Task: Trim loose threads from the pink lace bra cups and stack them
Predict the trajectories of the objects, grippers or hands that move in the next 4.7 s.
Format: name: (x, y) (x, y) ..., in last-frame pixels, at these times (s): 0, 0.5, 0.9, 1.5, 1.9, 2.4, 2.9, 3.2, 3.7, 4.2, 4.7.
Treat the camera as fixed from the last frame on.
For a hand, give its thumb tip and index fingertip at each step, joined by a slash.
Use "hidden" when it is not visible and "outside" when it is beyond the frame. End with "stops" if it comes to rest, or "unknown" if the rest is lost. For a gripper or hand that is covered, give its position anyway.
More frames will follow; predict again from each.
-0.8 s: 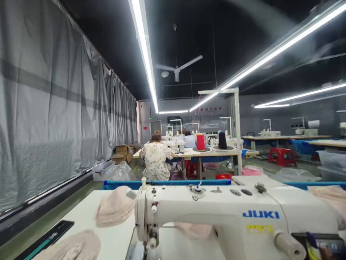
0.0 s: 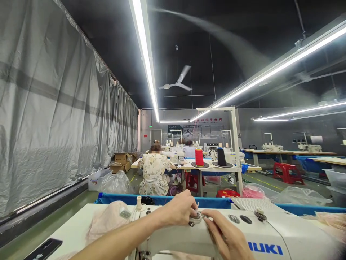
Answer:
thin white sewing thread: (198, 212) (197, 192) (190, 198) (194, 207) (191, 208) (203, 214) (205, 210) (196, 207) (195, 206) (194, 204) (193, 203)
left hand: (192, 218)/(196, 212) (193, 189)/(197, 192) (186, 197)/(192, 198) (189, 207)/(194, 219) (184, 215)/(185, 221) (187, 231)/(194, 219) (195, 215)/(197, 210) (184, 225)/(189, 228) (187, 225)/(190, 230) (192, 225)/(191, 231) (191, 226)/(192, 230)
right hand: (206, 220)/(199, 213) (209, 223)/(201, 214) (199, 211)/(189, 207) (211, 215)/(200, 205) (211, 220)/(204, 224) (214, 221)/(210, 225) (214, 223)/(211, 227) (199, 202)/(200, 207) (198, 207)/(201, 209) (196, 205)/(199, 204) (195, 205)/(197, 202)

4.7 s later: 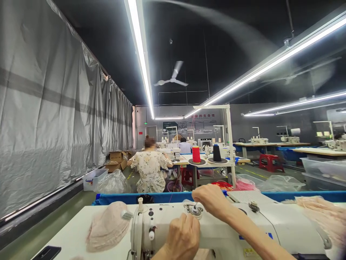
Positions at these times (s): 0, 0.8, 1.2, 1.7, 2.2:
thin white sewing thread: (194, 201) (186, 206) hidden hidden hidden
left hand: (193, 223)/(194, 226) (191, 223)/(193, 227) (195, 223)/(196, 211) (203, 228)/(197, 210) (190, 216)/(196, 210)
right hand: (196, 203)/(197, 199) (189, 212)/(192, 212) (201, 202)/(200, 201) (208, 212)/(205, 207) (245, 192)/(248, 191)

